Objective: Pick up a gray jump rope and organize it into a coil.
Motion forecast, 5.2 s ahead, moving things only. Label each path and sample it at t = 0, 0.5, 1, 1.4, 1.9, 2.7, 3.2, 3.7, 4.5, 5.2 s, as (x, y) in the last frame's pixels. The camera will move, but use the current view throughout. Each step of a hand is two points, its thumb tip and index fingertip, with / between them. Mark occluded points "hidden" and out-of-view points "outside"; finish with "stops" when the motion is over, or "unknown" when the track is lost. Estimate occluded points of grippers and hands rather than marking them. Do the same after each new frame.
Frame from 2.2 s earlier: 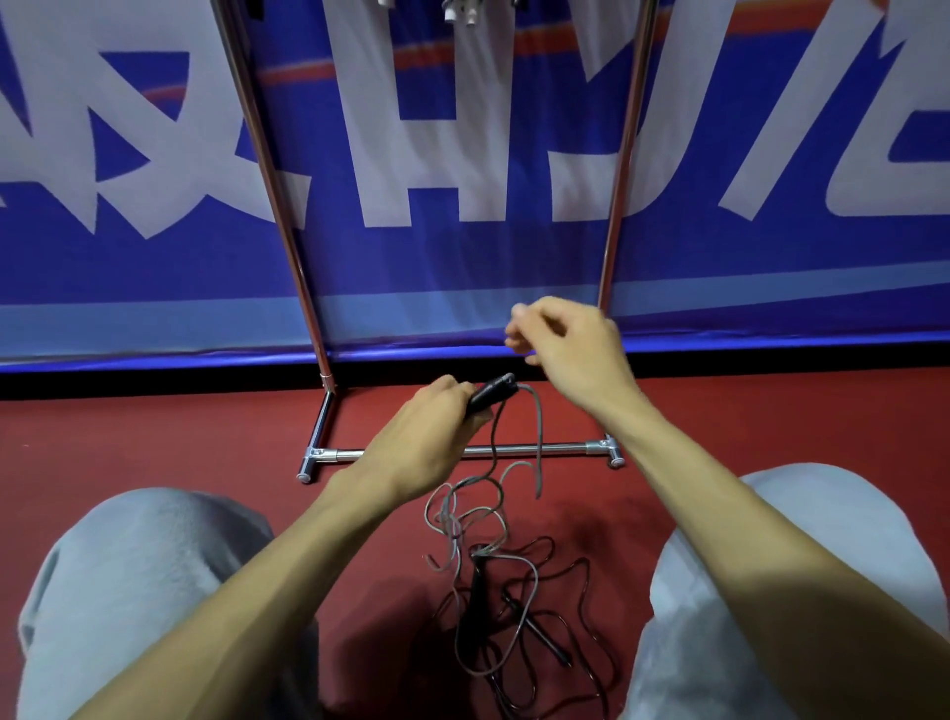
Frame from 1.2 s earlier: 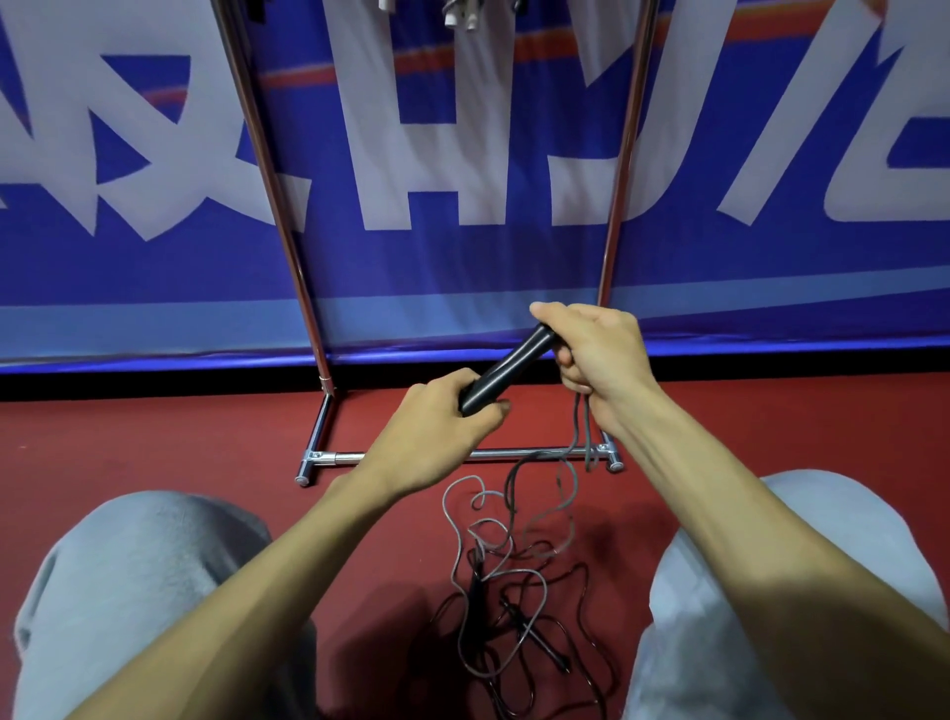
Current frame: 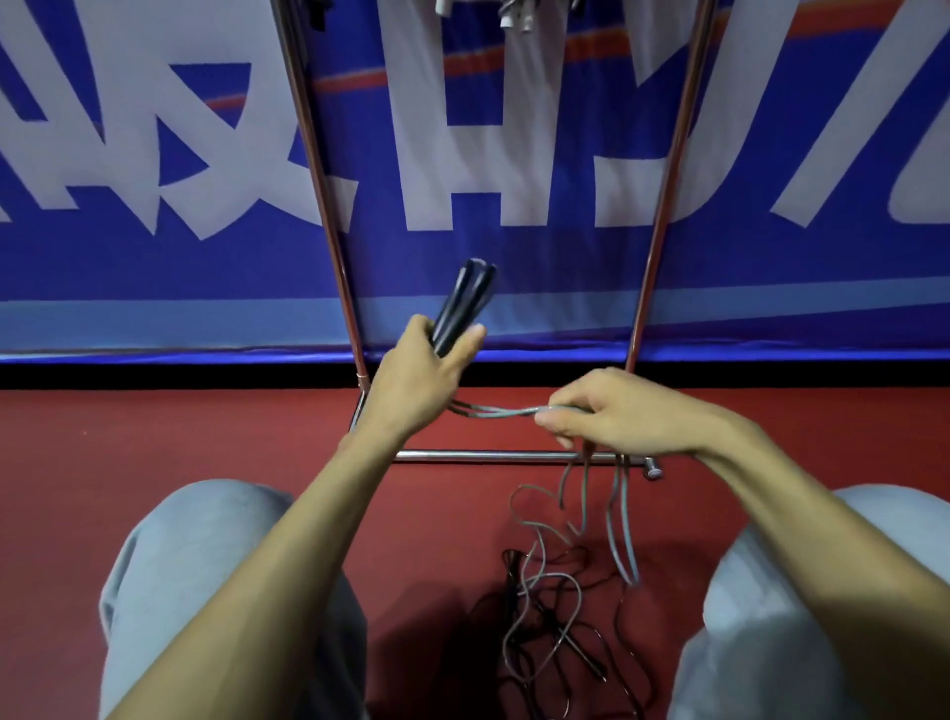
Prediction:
gray jump rope with black handles: (454, 319) (579, 431) (518, 350) (472, 352) (556, 443) (536, 331) (497, 369) (569, 460) (514, 319) (515, 405)
left hand: (481, 324)/(449, 348) (578, 400)/(530, 442) (485, 357)/(513, 365) (435, 342)/(424, 378) (547, 389)/(500, 445) (525, 362)/(547, 315) (491, 386)/(476, 382) (550, 464)/(535, 451) (508, 333)/(513, 293) (505, 427)/(499, 393)
right hand: (529, 413)/(566, 444) (561, 388)/(658, 376) (529, 383)/(557, 419) (528, 432)/(559, 460) (557, 370)/(573, 379) (587, 346)/(579, 361) (572, 462)/(575, 459) (577, 363)/(585, 364) (554, 375)/(562, 403) (575, 407)/(571, 420)

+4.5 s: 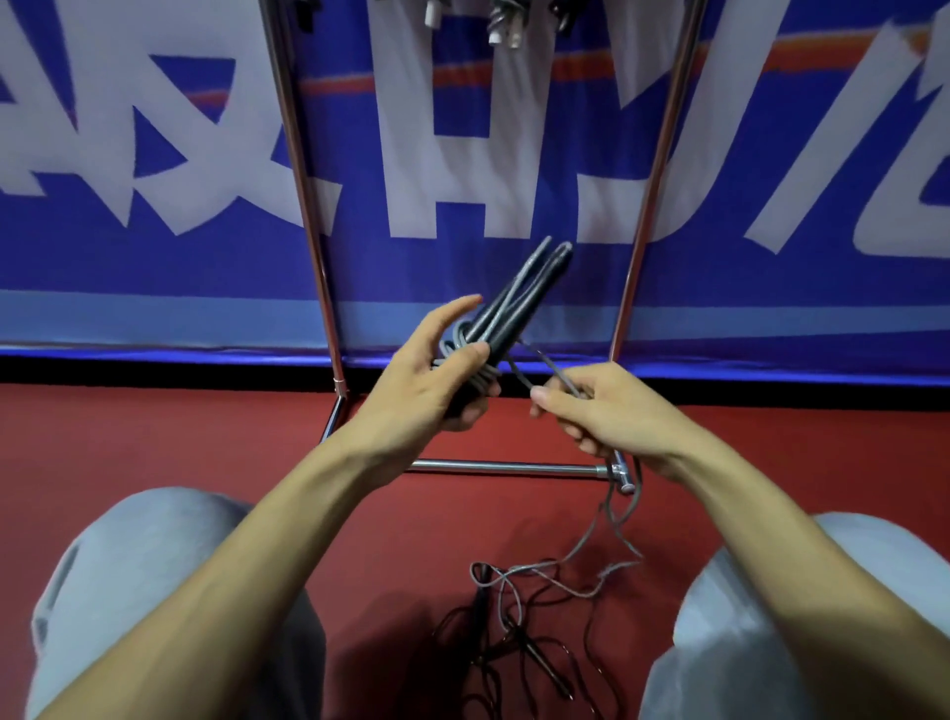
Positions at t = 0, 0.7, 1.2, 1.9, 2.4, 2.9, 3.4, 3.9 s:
gray jump rope with black handles: (490, 333) (488, 418) (544, 478) (476, 347) (482, 413) (531, 465) (486, 356) (462, 383)
left hand: (483, 346)/(489, 306) (478, 440)/(473, 405) (558, 494)/(520, 481) (472, 358)/(482, 364) (483, 432)/(469, 404) (549, 487)/(509, 474) (482, 339)/(496, 327) (470, 408)/(455, 366)
right hand: (529, 390)/(535, 418) (547, 423)/(543, 436) (541, 400)/(581, 392) (532, 413)/(549, 452) (539, 438)/(547, 457) (544, 392)/(596, 406) (538, 381)/(545, 421) (540, 438)/(545, 456)

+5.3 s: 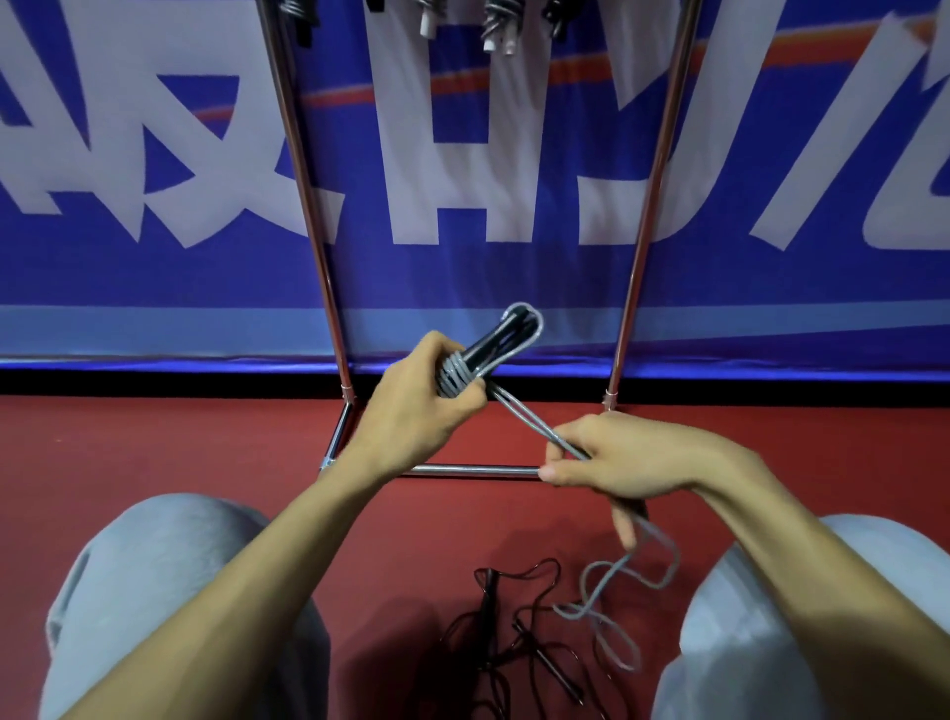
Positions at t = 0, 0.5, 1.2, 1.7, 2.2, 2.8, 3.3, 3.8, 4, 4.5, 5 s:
gray jump rope with black handles: (466, 365) (502, 444) (500, 385) (470, 384) (512, 450) (468, 384) (429, 353) (508, 449) (534, 470) (491, 397) (468, 383)
left hand: (482, 382)/(468, 371) (495, 466)/(490, 435) (513, 403)/(523, 363) (487, 400)/(479, 376) (539, 479)/(512, 440) (477, 344)/(496, 359) (461, 359)/(433, 346) (529, 472)/(525, 426) (577, 492)/(542, 451) (511, 359)/(524, 347) (488, 394)/(462, 367)
right hand: (536, 469)/(560, 473) (529, 403)/(530, 410) (540, 358)/(562, 416) (545, 448)/(562, 459) (538, 395)/(537, 396) (542, 367)/(541, 402) (564, 395)/(550, 404) (537, 369)/(537, 394) (558, 355)/(558, 370) (569, 356)/(571, 389) (539, 421)/(560, 452)

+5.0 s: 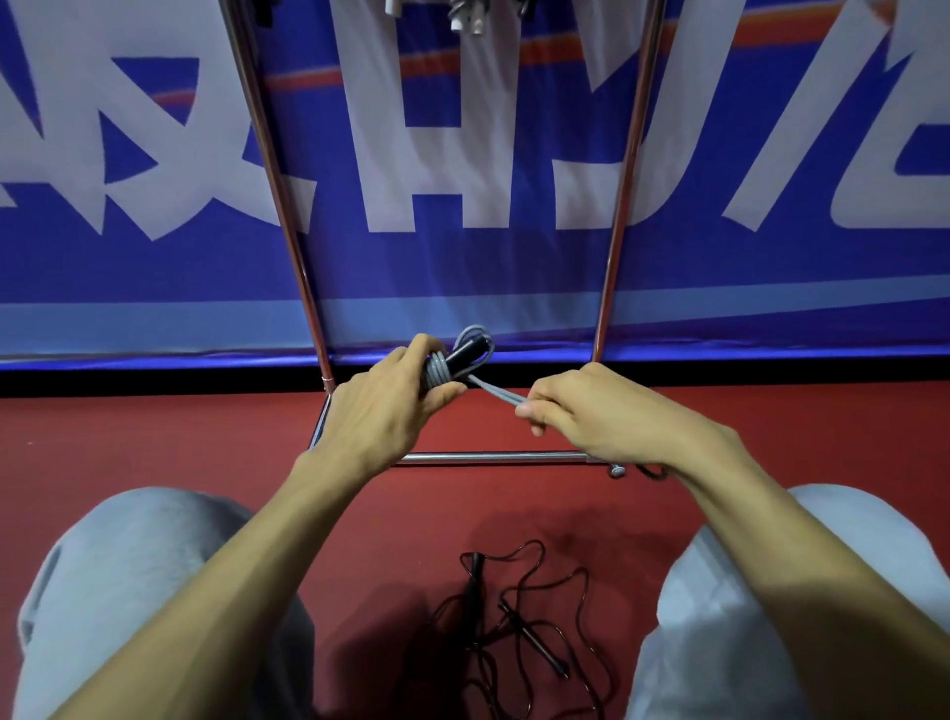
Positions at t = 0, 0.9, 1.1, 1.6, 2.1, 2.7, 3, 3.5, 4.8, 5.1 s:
gray jump rope with black handles: (442, 368) (487, 410) (472, 397) (455, 410) (461, 430) (455, 425) (456, 419) (471, 425) (474, 447) (527, 452)
left hand: (463, 378)/(436, 353) (525, 422)/(506, 423) (492, 362)/(496, 323) (470, 350)/(487, 392) (485, 373)/(499, 425) (472, 367)/(493, 415) (475, 352)/(496, 410) (498, 373)/(482, 407) (513, 437)/(494, 442) (521, 414)/(538, 398)
right hand: (512, 403)/(535, 433) (532, 347)/(535, 371) (516, 349)/(538, 384) (514, 351)/(498, 363) (531, 313)/(512, 313) (514, 338)/(489, 317) (519, 338)/(516, 333) (498, 380)/(516, 345) (495, 380)/(496, 383) (510, 311)/(521, 312)

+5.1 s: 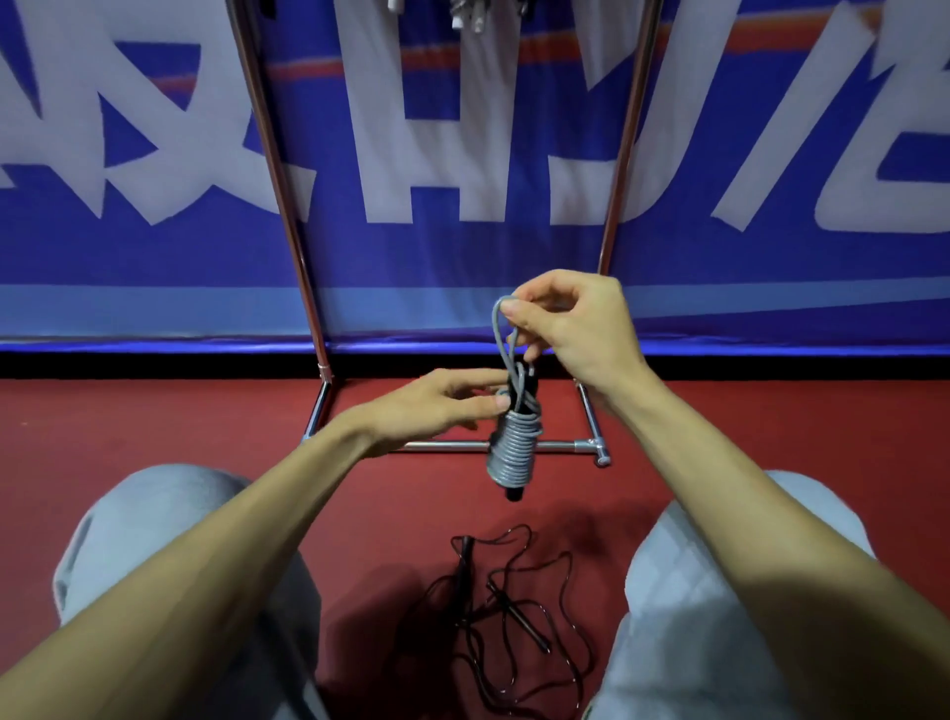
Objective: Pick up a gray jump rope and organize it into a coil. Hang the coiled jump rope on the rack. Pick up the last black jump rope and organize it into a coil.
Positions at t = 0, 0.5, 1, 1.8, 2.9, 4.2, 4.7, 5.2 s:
gray jump rope with black handles: (515, 436) (586, 180) outside outside outside hidden hidden hidden
black jump rope: (499, 606) (499, 606) (499, 606) (499, 606) (499, 606) (469, 607) (473, 523) (477, 495)
left hand: (511, 402)/(528, 388) (584, 60)/(594, 74) outside outside (430, 396)/(439, 394) (460, 570)/(456, 569) (451, 429)/(450, 432) (433, 349)/(450, 360)
right hand: (503, 307)/(513, 307) outside outside outside (505, 301)/(499, 303) (478, 536)/(483, 545) (502, 459)/(484, 460) (484, 326)/(500, 367)

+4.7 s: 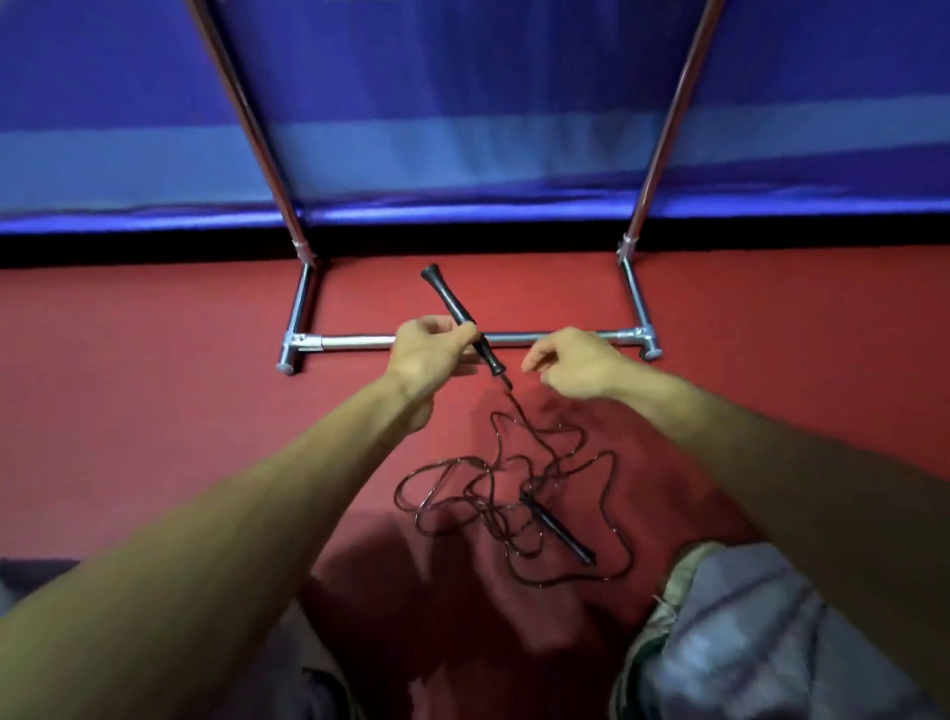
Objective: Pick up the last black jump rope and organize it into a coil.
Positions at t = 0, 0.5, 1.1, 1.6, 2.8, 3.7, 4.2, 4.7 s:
black jump rope: (512, 468) (570, 546) outside outside (582, 533) (492, 643) (582, 596) (672, 535)
left hand: (473, 333)/(473, 339) (446, 204)/(479, 224) (529, 171)/(535, 257) (191, 61)/(224, 102) (498, 275)/(539, 255) (367, 114)/(373, 118) (461, 223)/(489, 227) (594, 307)/(620, 325)
right hand: (543, 371)/(518, 371) (553, 145)/(584, 236) (571, 77)/(586, 206) (501, 321)/(527, 366) (689, 38)/(675, 32) (543, 296)/(499, 281) (601, 153)/(604, 140) (777, 69)/(793, 48)

